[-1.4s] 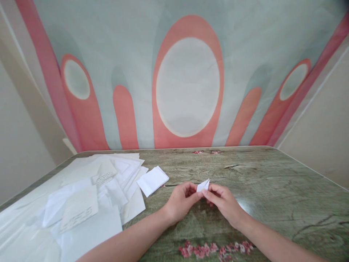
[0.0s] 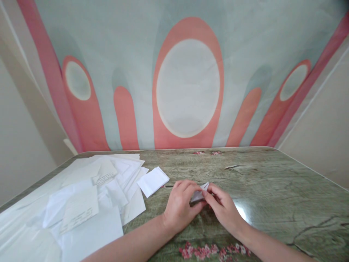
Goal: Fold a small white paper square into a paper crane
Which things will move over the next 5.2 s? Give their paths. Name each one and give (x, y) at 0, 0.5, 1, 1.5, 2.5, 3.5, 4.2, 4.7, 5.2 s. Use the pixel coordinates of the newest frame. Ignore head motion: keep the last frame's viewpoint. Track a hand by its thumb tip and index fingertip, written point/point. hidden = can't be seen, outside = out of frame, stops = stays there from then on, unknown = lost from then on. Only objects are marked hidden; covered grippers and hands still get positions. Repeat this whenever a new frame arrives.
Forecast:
small white folded origami paper: (200, 194) (197, 184) (200, 189) (200, 191) (202, 197) (202, 195) stops
left hand: (203, 202)/(204, 193) (196, 184)/(195, 186) (201, 188)/(198, 192) (203, 191)/(202, 192) (205, 196)/(204, 199) (206, 196)/(205, 199) (204, 193)/(202, 197) stops
right hand: (203, 191)/(203, 199) (207, 189)/(205, 193) (208, 187)/(205, 179) (207, 189)/(204, 183) (208, 192)/(209, 187) (207, 194)/(204, 188) (207, 194)/(205, 193) (208, 196)/(205, 196) (207, 194)/(205, 197)

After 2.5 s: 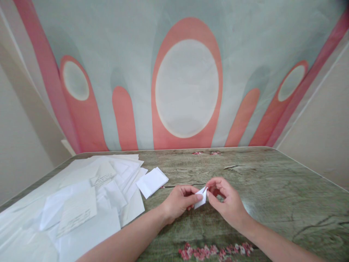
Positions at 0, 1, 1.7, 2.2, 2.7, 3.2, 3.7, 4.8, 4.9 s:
left hand: (204, 196)/(204, 200) (205, 196)/(204, 199) (203, 193)/(201, 198) (203, 193)/(201, 198) (203, 193)/(200, 197) (201, 192)/(200, 196) (201, 192)/(201, 196) (202, 193)/(202, 193) (202, 194)/(202, 193)
right hand: (208, 192)/(208, 187) (207, 195)/(203, 189) (206, 195)/(204, 194) (208, 196)/(204, 197) (206, 195)/(205, 198) (205, 194)/(203, 198) (206, 195)/(200, 198) (205, 192)/(204, 198) (205, 192)/(203, 197)

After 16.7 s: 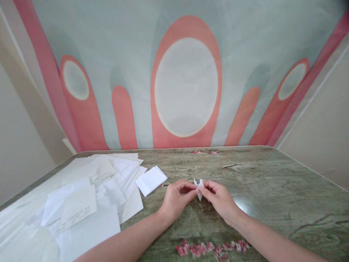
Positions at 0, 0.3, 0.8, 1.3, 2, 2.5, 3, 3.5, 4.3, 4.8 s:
left hand: (198, 191)/(198, 191) (198, 191)/(197, 195) (198, 191)/(190, 188) (198, 190)/(190, 185) (194, 187)/(192, 194) (194, 187)/(195, 192) (195, 188)/(192, 193) (197, 188)/(195, 193) (194, 185)/(188, 179) (194, 188)/(187, 179)
right hand: (199, 187)/(197, 190) (199, 187)/(196, 190) (198, 188)/(197, 193) (198, 188)/(196, 193) (198, 189)/(196, 194) (198, 189)/(199, 197) (199, 188)/(199, 195) (198, 189)/(197, 194) (199, 188)/(199, 195) (199, 188)/(201, 189)

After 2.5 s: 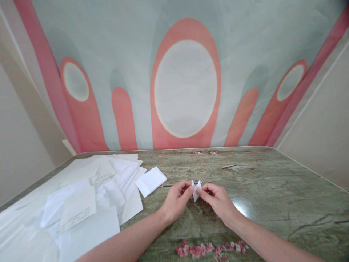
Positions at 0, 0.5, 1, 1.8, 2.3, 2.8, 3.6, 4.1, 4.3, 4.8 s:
left hand: (194, 188)/(195, 193) (194, 188)/(192, 194) (196, 189)/(194, 194) (194, 186)/(187, 179) (194, 189)/(186, 180) (195, 201)/(199, 195) (196, 202)/(195, 203) (196, 200)/(194, 200) (196, 200)/(195, 201) (194, 197)/(198, 198)
right hand: (198, 190)/(198, 198) (198, 189)/(199, 196) (198, 189)/(197, 195) (198, 189)/(199, 196) (199, 189)/(201, 190) (200, 190)/(201, 192) (202, 198)/(202, 200) (202, 200)/(200, 201) (202, 200)/(198, 200) (201, 196)/(199, 199)

